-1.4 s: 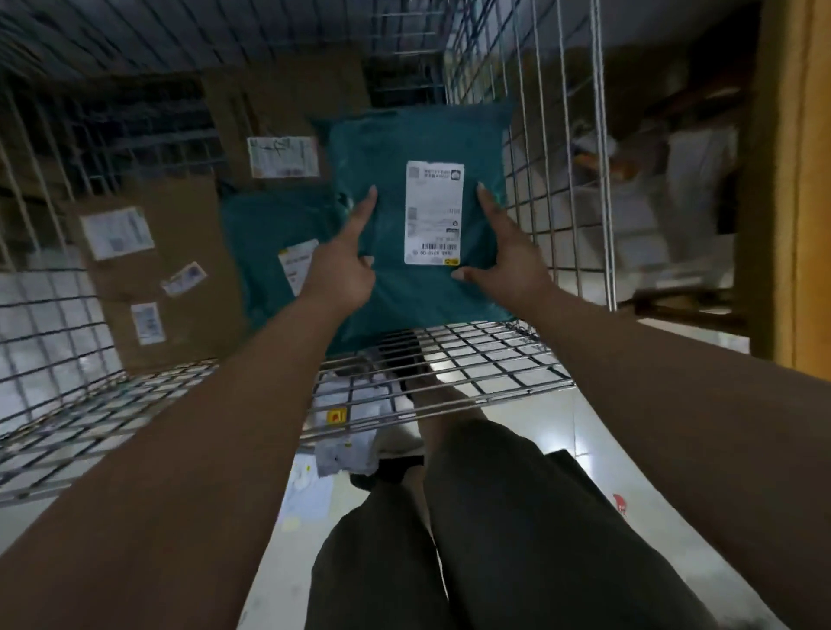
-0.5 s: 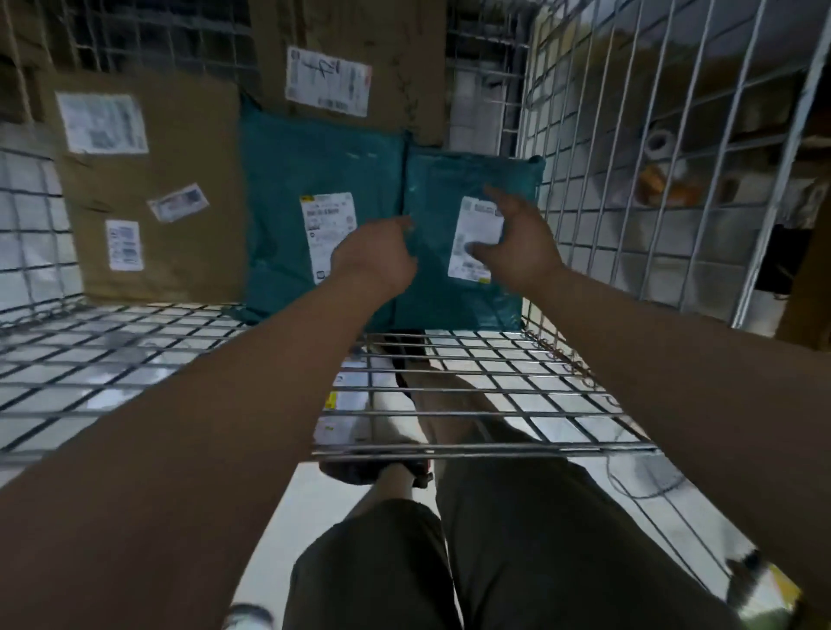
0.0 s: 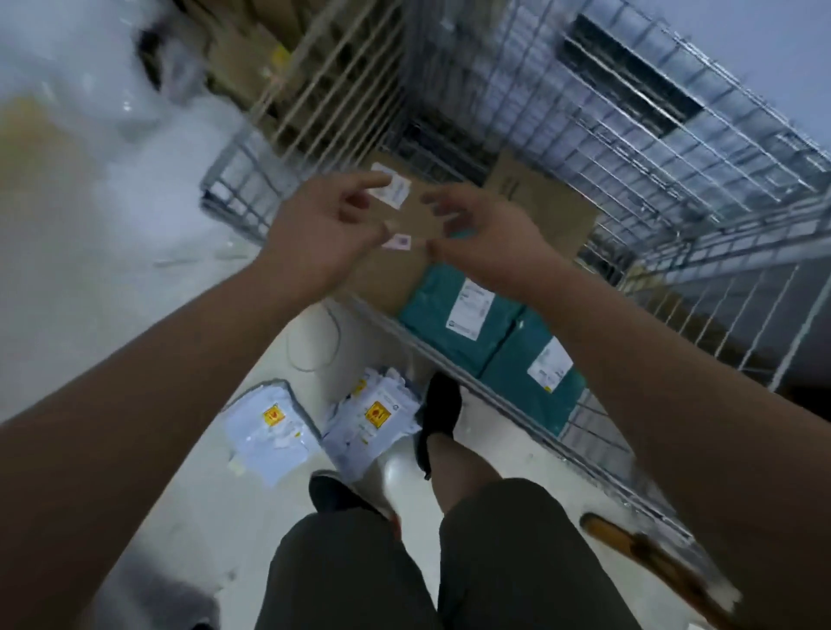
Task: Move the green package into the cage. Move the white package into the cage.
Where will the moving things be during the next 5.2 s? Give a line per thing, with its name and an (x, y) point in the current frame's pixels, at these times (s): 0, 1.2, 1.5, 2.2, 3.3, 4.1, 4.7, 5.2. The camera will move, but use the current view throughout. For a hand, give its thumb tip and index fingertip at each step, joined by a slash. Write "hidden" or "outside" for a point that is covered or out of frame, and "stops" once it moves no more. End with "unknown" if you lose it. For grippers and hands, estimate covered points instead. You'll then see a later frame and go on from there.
narrow white package with yellow sticker: (377, 418) (370, 425) (351, 422) (227, 439) (629, 223) (611, 268) (592, 270) (592, 270)
left hand: (392, 224)/(390, 176) (371, 467)/(329, 431) (331, 470)/(292, 429) (165, 602)/(125, 384) (573, 322)/(579, 220) (574, 286)/(579, 265) (561, 281)/(564, 270) (509, 210)/(519, 190)
right hand: (418, 240)/(421, 198) (381, 446)/(344, 409) (366, 452)/(327, 401) (247, 512)/(176, 365) (563, 223)/(667, 219) (583, 264)/(641, 254) (575, 275)/(612, 265) (527, 218)/(531, 210)

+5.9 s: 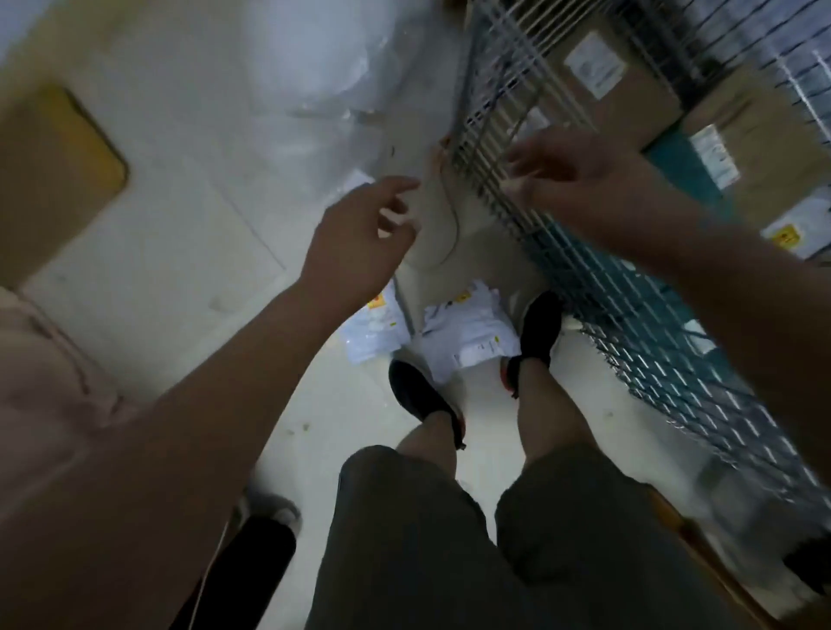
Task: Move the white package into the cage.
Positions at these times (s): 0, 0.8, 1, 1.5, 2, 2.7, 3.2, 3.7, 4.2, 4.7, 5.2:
flat white mailer with fragile sticker: (373, 325) (362, 314) (367, 308) (340, 293) (336, 237) outside (770, 143) (610, 123) (582, 117) stops
left hand: (415, 226)/(418, 185) (366, 353)/(337, 324) (370, 344)/(343, 318) (347, 329)/(298, 307) (320, 310)/(247, 255) outside (717, 106)/(716, 89) (590, 119)/(575, 94) (566, 128)/(575, 78) (690, 68)/(710, 26) (553, 245)/(574, 192)
right hand: (505, 186)/(504, 162) (401, 335)/(381, 296) (397, 333)/(379, 296) (376, 316)/(372, 264) (409, 286)/(412, 175) outside (775, 208)/outside (601, 182)/(643, 150) (582, 159)/(603, 142) (684, 107)/(683, 75) (588, 276)/(599, 197)

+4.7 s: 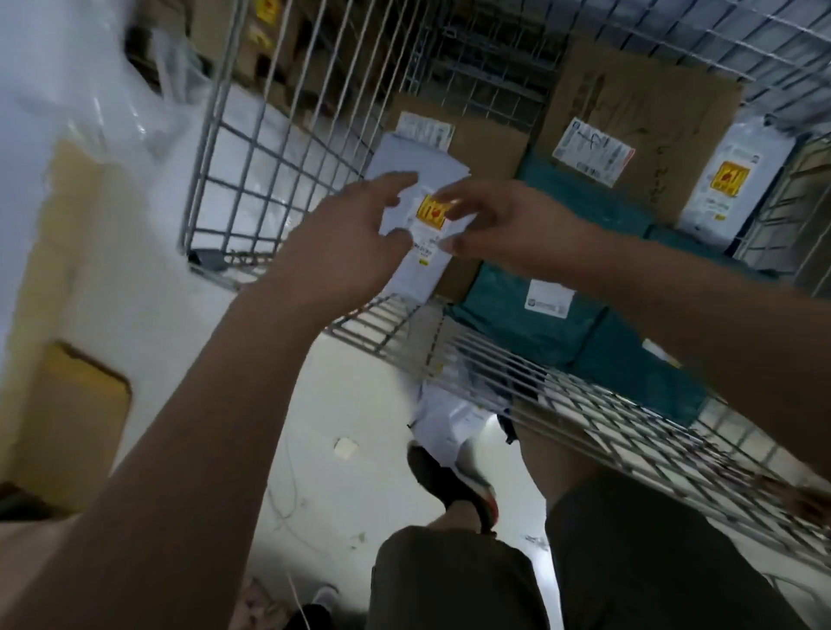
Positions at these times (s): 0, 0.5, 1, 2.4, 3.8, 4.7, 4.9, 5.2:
crumpled white package: (451, 418) (451, 418) (451, 419) (402, 518) (496, 77) (469, 82) (471, 79) (477, 84)
left hand: (408, 227)/(413, 169) (315, 516)/(312, 456) (404, 498)/(392, 463) outside (406, 128)/(401, 102) (435, 146)/(432, 131) (443, 129)/(440, 113) (434, 127)/(439, 112)
right hand: (435, 247)/(434, 199) (337, 566)/(320, 472) (474, 481)/(449, 429) outside/(318, 563) (471, 107)/outside (455, 109)/(468, 41) (465, 104)/(476, 44) (472, 105)/(482, 49)

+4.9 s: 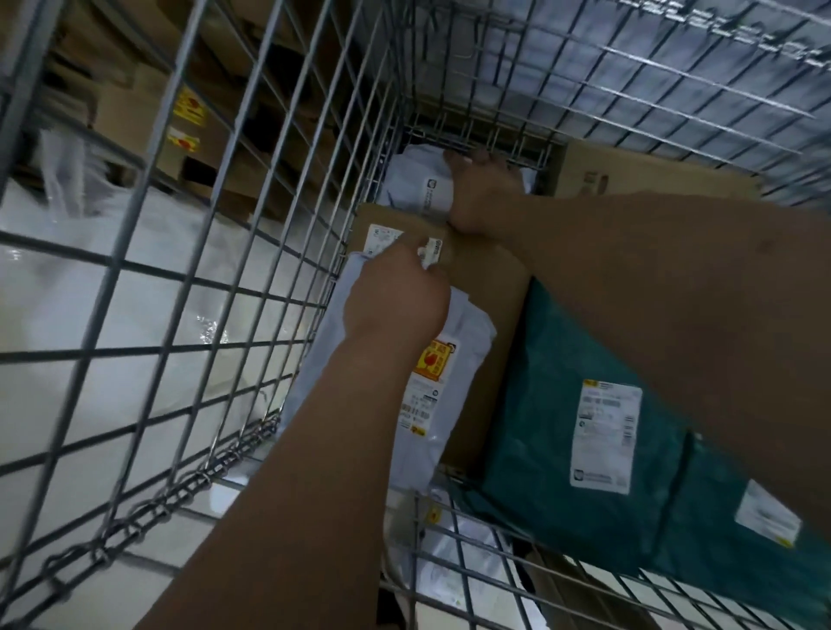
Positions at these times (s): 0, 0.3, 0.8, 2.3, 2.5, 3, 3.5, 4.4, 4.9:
crumpled white package: (448, 186) (467, 194) stops
small boxy white package: (461, 559) (461, 559) (461, 559) (438, 537) (440, 551) outside hidden outside (623, 303)
left hand: (433, 261)/(424, 236) (433, 278)/(434, 249) outside (460, 603)/(400, 557) outside/(399, 571) outside unknown
right hand: (445, 215)/(452, 148) (467, 225)/(473, 157) outside/(442, 536) (460, 570)/(437, 525) (463, 590)/(445, 537) outside unknown

